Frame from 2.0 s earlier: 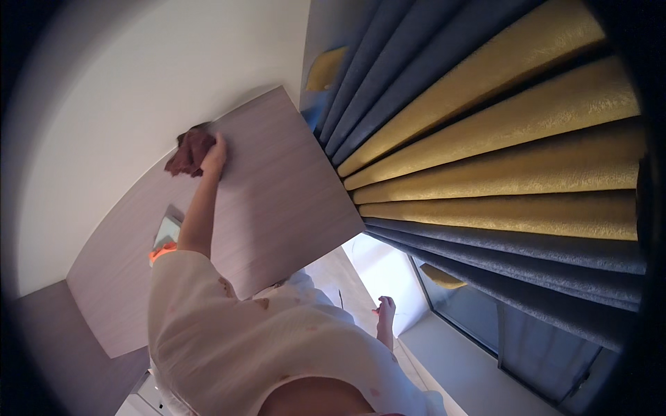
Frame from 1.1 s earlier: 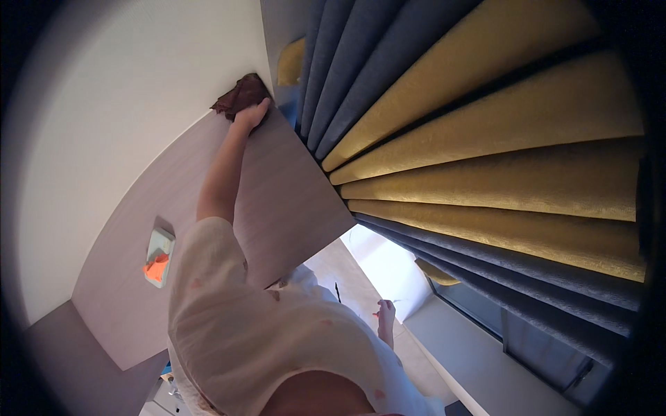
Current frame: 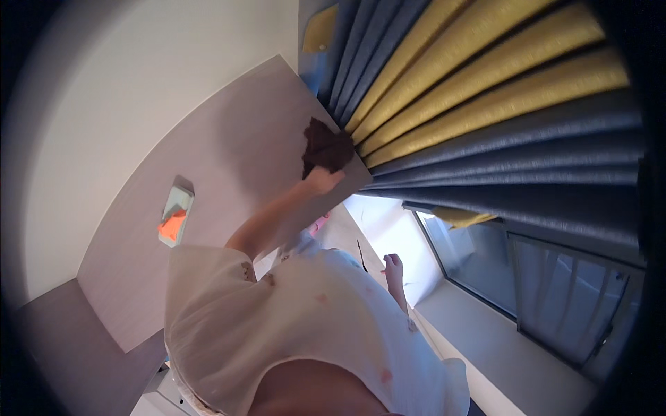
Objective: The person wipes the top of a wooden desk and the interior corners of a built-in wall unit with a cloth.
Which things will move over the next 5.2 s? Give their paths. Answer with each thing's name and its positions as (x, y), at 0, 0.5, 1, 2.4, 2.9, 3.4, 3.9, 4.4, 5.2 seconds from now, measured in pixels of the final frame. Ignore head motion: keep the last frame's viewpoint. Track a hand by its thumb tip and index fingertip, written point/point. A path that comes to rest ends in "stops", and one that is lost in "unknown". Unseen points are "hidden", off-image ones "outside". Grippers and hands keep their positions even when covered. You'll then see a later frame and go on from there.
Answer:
brown cleaning cloth: (327, 149) (372, 280) (272, 345) (171, 380) (147, 373) (168, 347) (142, 330) (108, 284) (119, 291)
left hand: (343, 182)/(343, 174) (357, 263)/(380, 260) (247, 372)/(270, 356) (180, 381)/(176, 374) (156, 389)/(147, 370) (161, 332)/(172, 329) (139, 311)/(138, 315) (109, 273)/(110, 274) (135, 300)/(130, 292)
right hand: (387, 259)/(385, 260) (382, 290)/(377, 286) (319, 328)/(297, 313) (160, 355)/(157, 351) (144, 354)/(134, 352) (149, 286)/(145, 281) (147, 276)/(147, 270) (170, 279)/(171, 273) (188, 306)/(187, 301)

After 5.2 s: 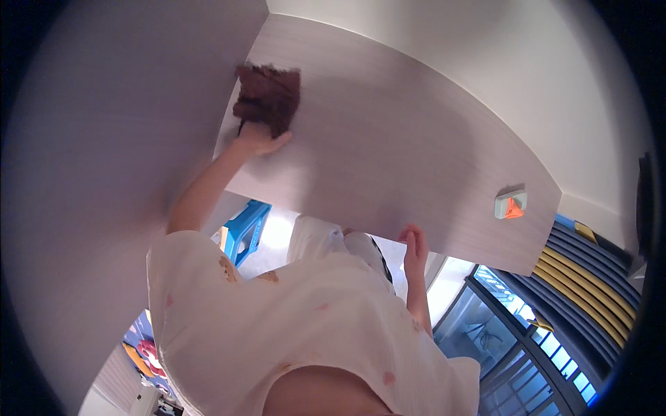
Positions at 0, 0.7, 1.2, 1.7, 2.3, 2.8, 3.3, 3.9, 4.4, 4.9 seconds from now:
brown cleaning cloth: (267, 98) (279, 179) (285, 108) (306, 42) (324, 112) (315, 204) (230, 168) (324, 49) (353, 66) (340, 145)
left hand: (288, 135)/(278, 116) (321, 182)/(312, 195) (334, 104)/(320, 122) (345, 62)/(325, 57) (328, 160)/(333, 134) (328, 246)/(327, 232) (243, 178)/(247, 160) (362, 70)/(346, 50) (365, 106)/(369, 78) (343, 194)/(353, 166)
right hand: (412, 235)/(408, 228) (407, 226)/(402, 218) (418, 230)/(415, 221) (416, 237)/(413, 230) (408, 246)/(405, 240) (405, 246)/(401, 238) (412, 242)/(408, 236) (425, 242)/(421, 236) (418, 251)/(413, 244) (422, 262)/(418, 255)

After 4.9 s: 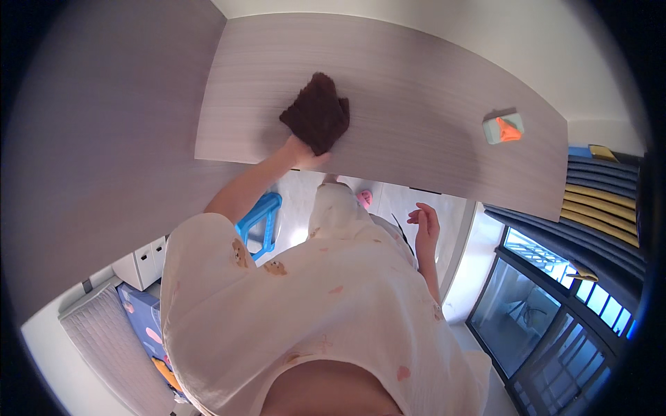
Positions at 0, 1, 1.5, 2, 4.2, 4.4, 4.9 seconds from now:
brown cleaning cloth: (316, 113) (230, 99) (292, 47) (313, 35) (352, 167) (368, 177) (262, 56)
left hand: (329, 159)/(333, 131) (251, 97)/(260, 100) (329, 58)/(314, 55) (345, 51)/(330, 41) (370, 207)/(372, 189) (371, 190)/(374, 184) (290, 53)/(293, 56)
right hand: (424, 214)/(418, 207) (580, 162)/(561, 133) unknown

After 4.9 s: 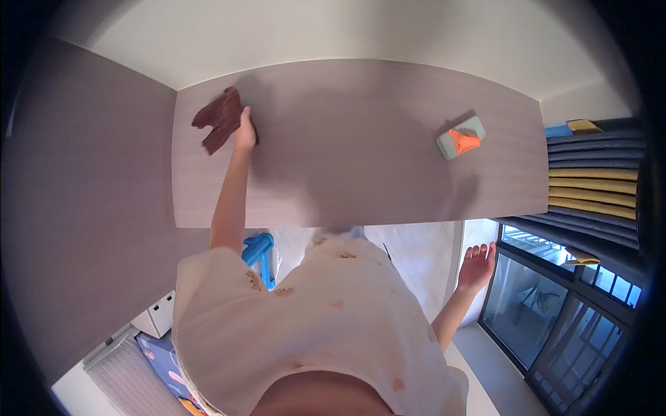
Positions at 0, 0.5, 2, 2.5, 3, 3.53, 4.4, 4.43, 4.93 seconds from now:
brown cleaning cloth: (221, 119) (267, 84) (329, 204) (245, 128) (309, 80) (354, 82) (356, 197) (356, 201) (350, 211)
left hand: (243, 111)/(249, 111) (304, 87)/(290, 85) (299, 219)/(305, 212) (274, 116)/(271, 129) (342, 91)/(327, 79) (374, 112)/(371, 88) (366, 241)/(368, 221) (366, 244)/(369, 224) (317, 237)/(327, 225)
right hand: (495, 255)/(493, 246) (487, 271)/(485, 264) (457, 269)/(453, 263) (467, 260)/(463, 252) (465, 260)/(459, 256) (468, 245)/(461, 242) (466, 244)/(460, 241) (466, 244)/(460, 240) (442, 226)/(437, 222)

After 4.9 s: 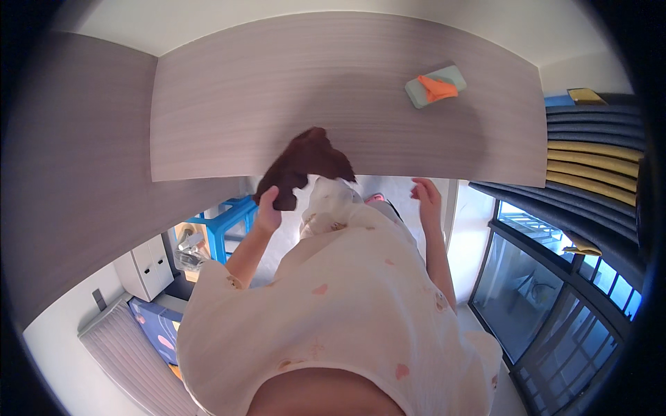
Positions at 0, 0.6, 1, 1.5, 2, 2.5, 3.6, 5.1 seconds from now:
brown cleaning cloth: (305, 162) (255, 180) (261, 167) (312, 110) (314, 114) (317, 109) (316, 107) (310, 109)
left hand: (269, 188)/(281, 177) (247, 198)/(256, 190) (255, 180)/(264, 173) (344, 139)/(335, 123) (345, 146)/(340, 127) (348, 147)/(345, 135) (351, 149)/(353, 136) (331, 152)/(333, 137)
right hand: (417, 185)/(412, 181) (348, 111)/(360, 110) (350, 111)/(361, 113) (394, 136)/(386, 141) (382, 169)/(375, 168) (350, 133)/(353, 126) (337, 122)/(347, 113) (316, 131)/(337, 123)

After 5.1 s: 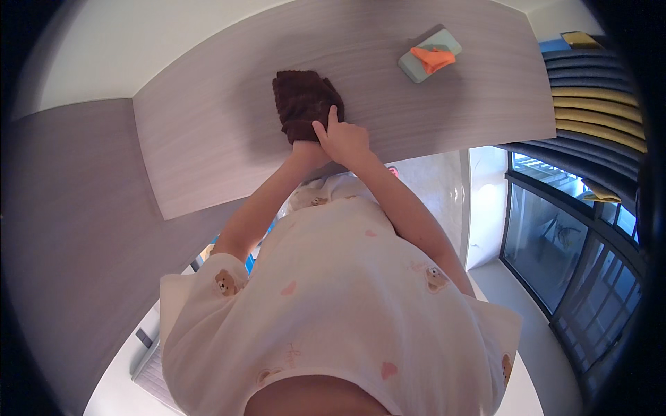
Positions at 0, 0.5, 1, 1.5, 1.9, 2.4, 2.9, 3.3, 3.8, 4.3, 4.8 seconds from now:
brown cleaning cloth: (307, 104) (288, 108) (266, 127) (267, 127) (268, 128) (272, 127) (272, 126) (268, 125) (257, 134) (256, 145) (255, 148)
left hand: (340, 144)/(338, 128) (314, 133)/(308, 113) (292, 145)/(285, 133) (294, 145)/(289, 134) (295, 145)/(290, 135) (300, 144)/(294, 133) (300, 144)/(294, 132) (297, 142)/(288, 130) (283, 146)/(276, 137) (276, 147)/(265, 139) (272, 148)/(263, 139)
right hand: (320, 126)/(339, 112) (332, 143)/(336, 135) (324, 132)/(334, 135) (326, 133)/(337, 136) (333, 131)/(342, 132) (358, 102)/(363, 99) (357, 98)/(362, 96) (355, 99)/(359, 92) (344, 95)/(345, 90) (336, 92)/(339, 87) (335, 92)/(340, 86)

